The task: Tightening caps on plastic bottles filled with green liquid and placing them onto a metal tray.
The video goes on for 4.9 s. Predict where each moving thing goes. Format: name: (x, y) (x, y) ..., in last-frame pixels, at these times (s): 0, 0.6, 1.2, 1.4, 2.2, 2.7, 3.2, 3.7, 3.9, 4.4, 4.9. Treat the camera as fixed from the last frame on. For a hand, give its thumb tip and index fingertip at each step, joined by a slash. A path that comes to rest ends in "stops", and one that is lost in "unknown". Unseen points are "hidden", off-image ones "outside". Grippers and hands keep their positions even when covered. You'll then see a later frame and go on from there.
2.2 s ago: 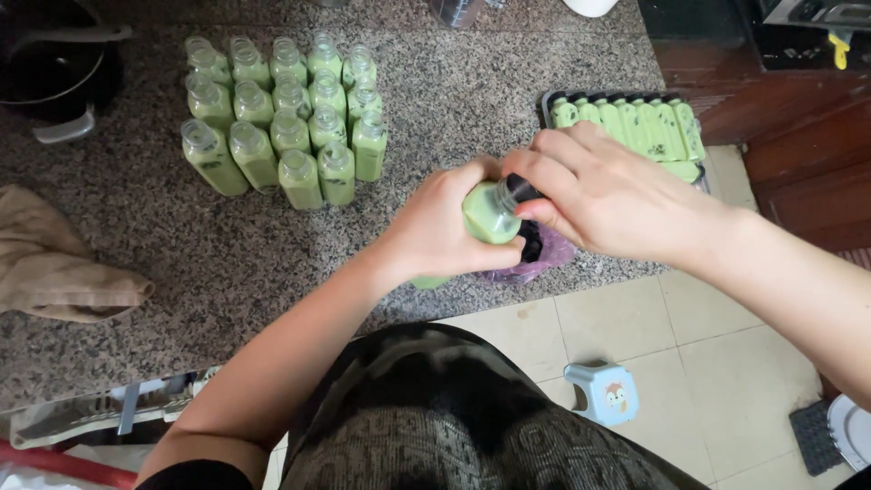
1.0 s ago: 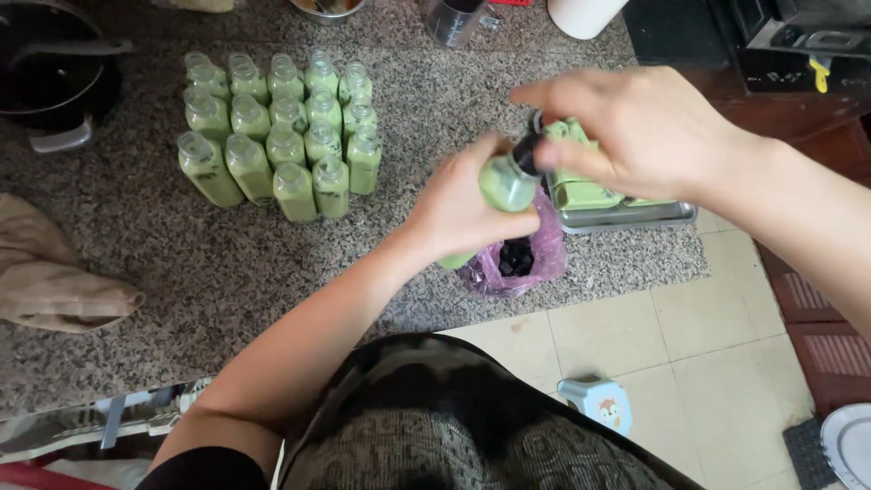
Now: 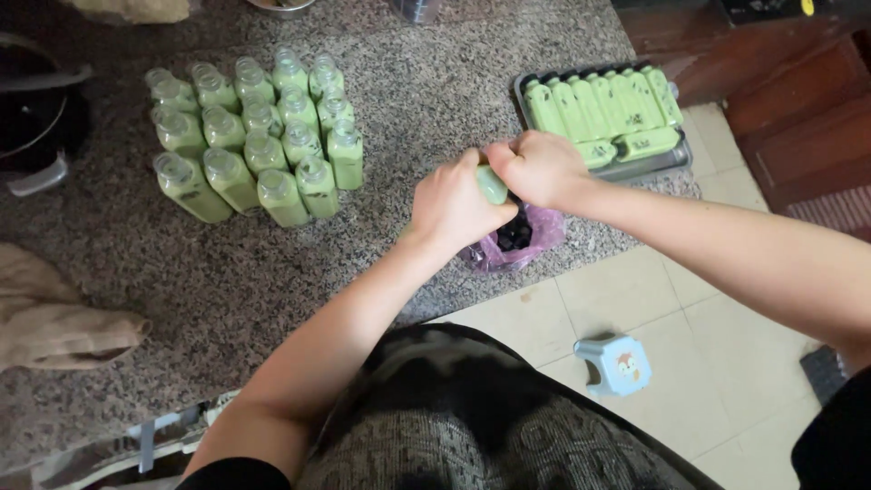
green drink bottle: (487, 191) (467, 230) (597, 178) (588, 141) (583, 100) (571, 94) stops
green drink bottle: (282, 199) (282, 199) (282, 199) (282, 199) (282, 199) (282, 199) (282, 199) (283, 191) (289, 192) (324, 227) (335, 220)
black bottle cap: (508, 170) (492, 168) (602, 126) (580, 98) (569, 66) (557, 58) stops
black bottle cap: hidden hidden hidden hidden hidden hidden (496, 187) (465, 174) (434, 191) (355, 215) (309, 199)
left hand: (509, 208)/(483, 177) (536, 198)/(512, 200) (548, 186)/(525, 185) (533, 198)/(511, 196) (528, 203)/(515, 198) (500, 195)/(485, 182) (381, 213)/(354, 211) (318, 198)/(259, 182) (310, 191)/(262, 176) (352, 237)/(314, 204) (359, 237)/(331, 201)
right hand: (490, 148)/(515, 178) (476, 235)/(500, 219) (620, 168)/(618, 168) (606, 137)/(616, 130) (597, 104)/(618, 88) (502, 204)/(503, 192) (494, 203)/(499, 184) (452, 186)/(463, 160) (427, 204)/(427, 175) (353, 234)/(350, 199) (310, 213)/(297, 189)

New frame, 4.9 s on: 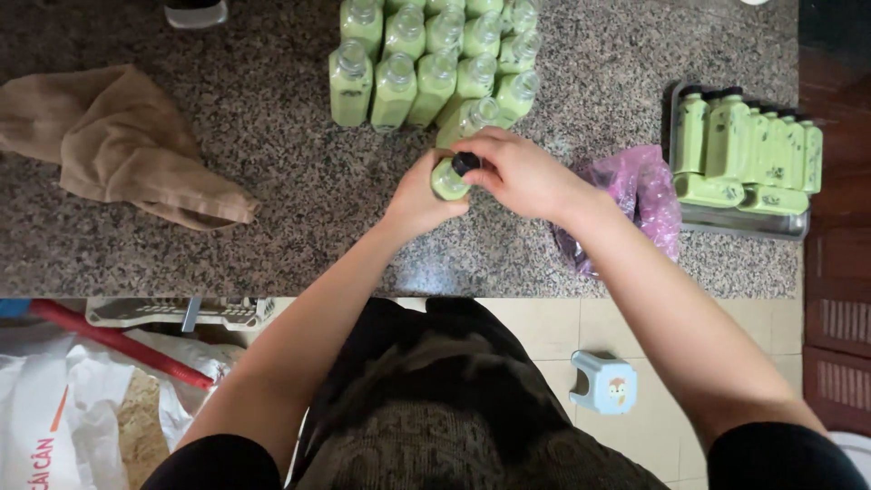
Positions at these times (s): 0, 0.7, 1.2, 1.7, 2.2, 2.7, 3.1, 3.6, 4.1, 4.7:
green drink bottle: (448, 181) (446, 182) (449, 183) (443, 181) (449, 199) (451, 191) (459, 210) (494, 215) (532, 173) (536, 224)
black bottle cap: (465, 163) (456, 175) (460, 177) (460, 186) (461, 194) (461, 182) (482, 207) (552, 213) (584, 221) (638, 236)
left hand: (470, 210)/(456, 162) (472, 208)/(456, 167) (472, 209)/(457, 168) (476, 208)/(457, 165) (459, 228)/(457, 199) (481, 201)/(453, 170) (460, 220)/(447, 177) (482, 186)/(491, 205) (459, 156)/(465, 155) (508, 194)/(526, 224)
right hand: (462, 178)/(455, 147) (456, 192)/(460, 157) (458, 192)/(465, 157) (447, 174)/(471, 164) (455, 206)/(469, 174) (452, 179)/(482, 182) (468, 215)/(491, 188) (536, 225)/(551, 187) (620, 116)/(632, 170) (605, 230)/(630, 204)

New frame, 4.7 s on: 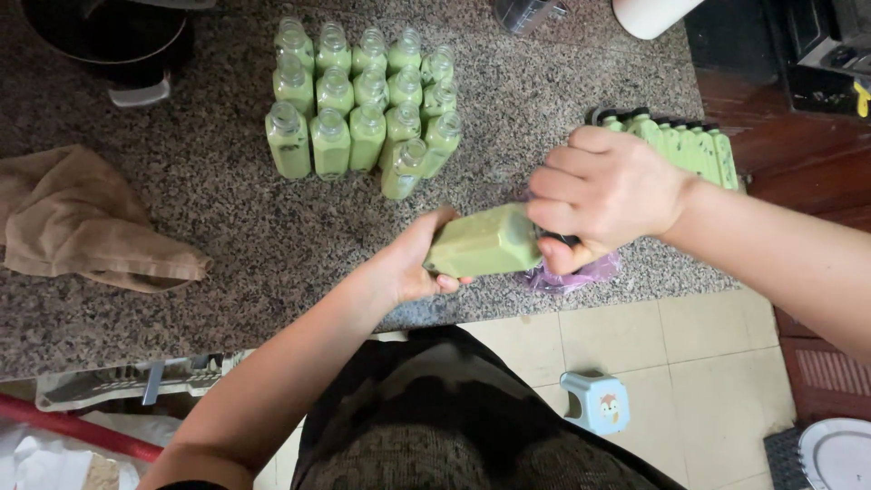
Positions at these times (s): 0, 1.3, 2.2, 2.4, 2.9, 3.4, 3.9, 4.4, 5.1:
green drink bottle: (487, 241) (509, 207) (654, 251) (673, 244) (698, 174) (663, 160) (682, 150) stops
black bottle cap: (562, 237) (541, 140) (682, 206) (693, 205) (699, 135) (655, 120) (673, 110) stops
left hand: (457, 217)/(478, 242) (479, 214)/(510, 236) (634, 249)/(601, 247) (658, 265)/(635, 250) (618, 250)/(612, 236) (596, 242)/(593, 228) (563, 229)/(557, 215) (506, 226)/(481, 210) (438, 201)/(406, 179)
right hand: (535, 236)/(554, 211) (624, 117)/(583, 153) (664, 245)/(666, 239) (655, 253)/(656, 249) (679, 187)/(694, 174) (670, 159)/(667, 154) (647, 189)/(640, 190) (545, 222)/(544, 191) (616, 214)/(618, 202)

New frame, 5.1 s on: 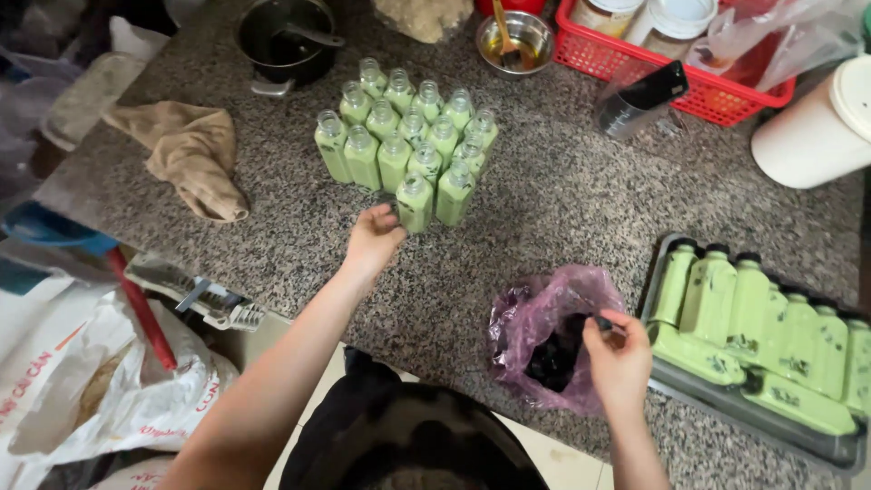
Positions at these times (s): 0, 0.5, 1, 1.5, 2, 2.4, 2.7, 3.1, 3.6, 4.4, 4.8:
green drink bottle: (414, 204) (414, 203) (420, 241) (416, 237) (416, 240) (414, 240) (413, 239) (385, 222) (304, 142) (394, 253) (419, 179)
black bottle cap: (602, 324) (516, 277) (406, 219) (404, 221) (407, 225) (411, 229) (413, 228) (388, 176) (231, 25) hidden hidden
left hand: (402, 235)/(389, 210) (430, 220)/(403, 187) (427, 267)/(428, 224) (423, 261)/(426, 222) (422, 264)/(428, 223) (424, 266)/(426, 225) (425, 264)/(426, 224) (396, 237)/(405, 192) (268, 125)/(320, 121) (407, 217)/(418, 244) (382, 159)/(407, 179)
right hand: (590, 327)/(600, 316) (506, 278)/(525, 266) (399, 231)/(406, 203) (401, 227)/(401, 204) (403, 233)/(406, 214) (416, 235)/(421, 218) (402, 231)/(426, 221) (375, 181)/(399, 168) (211, 3)/(261, 14) (359, 217)/(368, 195) (387, 118)/(421, 99)

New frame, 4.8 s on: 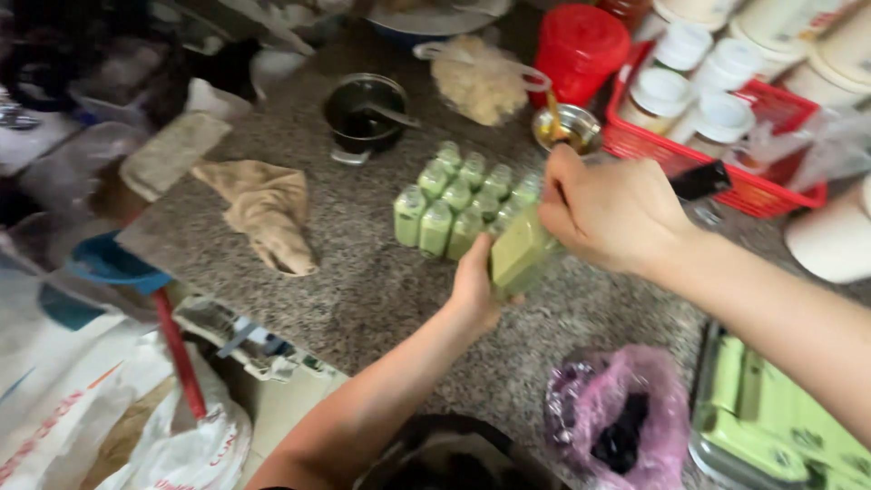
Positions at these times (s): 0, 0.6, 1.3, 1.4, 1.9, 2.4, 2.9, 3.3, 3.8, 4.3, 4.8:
green drink bottle: (524, 248) (544, 263) (568, 244) (569, 244) (587, 329) (589, 275) (551, 252) (566, 312) (570, 273) (559, 243) (556, 233)
black bottle cap: hidden hidden (631, 194) (634, 199) (631, 266) (637, 248) (641, 233) (651, 296) (662, 271) (656, 233) (652, 203)
left hand: (493, 228)/(511, 246) (527, 240)/(555, 258) (520, 228)/(537, 237) (521, 229)/(536, 236) (586, 313)/(591, 362) (557, 239)/(583, 275) (500, 206)/(526, 205) (544, 284)/(575, 327) (515, 245)/(540, 257) (503, 224)/(515, 230) (509, 214)/(519, 219)
right hand: (540, 205)/(568, 191) (578, 177)/(574, 161) (632, 179)/(635, 185) (629, 190)/(641, 195) (613, 248)/(646, 252) (640, 197)/(673, 205) (615, 228)/(656, 220) (631, 309)/(646, 257) (640, 249)/(674, 246) (625, 202)/(657, 236) (627, 199)/(638, 242)

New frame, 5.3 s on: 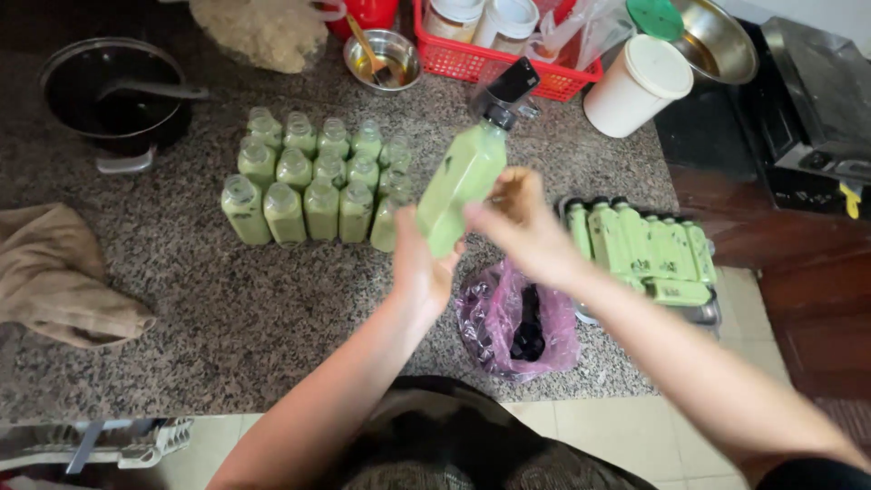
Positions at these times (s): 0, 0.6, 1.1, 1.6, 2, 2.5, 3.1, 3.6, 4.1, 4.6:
green drink bottle: (607, 240) (607, 240) (607, 240) (607, 240) (607, 240) (607, 240) (607, 240) (695, 211) (697, 200) (691, 189)
green drink bottle: (634, 242) (634, 242) (634, 242) (634, 242) (634, 242) (634, 242) (634, 242) (614, 229) (621, 226) (623, 216)
green drink bottle: (460, 188) (607, 273) (666, 249) (630, 241) (623, 237) (659, 223) (659, 223) (638, 230) (654, 223) (659, 211)
black bottle cap: (599, 203) (599, 203) (599, 203) (599, 203) (599, 203) (599, 203) (599, 203) (594, 188) stops
black bottle cap: (499, 116) (623, 222) (670, 209) (624, 205) (619, 202) (654, 198) (654, 198) (633, 197) (646, 191) (654, 185)
left hand: (416, 199)/(440, 201) (508, 278)/(503, 270) (502, 270)/(495, 267) (509, 277)/(509, 269) (514, 283)/(514, 275) (502, 282)/(501, 275) (560, 289)/(550, 280) (596, 255)/(570, 233) (605, 260)/(574, 228) (596, 231)/(572, 202)
right hand: (465, 213)/(493, 176) (601, 282)/(624, 266) (654, 246)/(677, 237) (619, 234)/(633, 224) (629, 235)/(630, 225) (601, 239)/(645, 210) (595, 242)/(626, 221) (620, 243)/(634, 244) (636, 236)/(648, 233) (628, 226)/(637, 206)

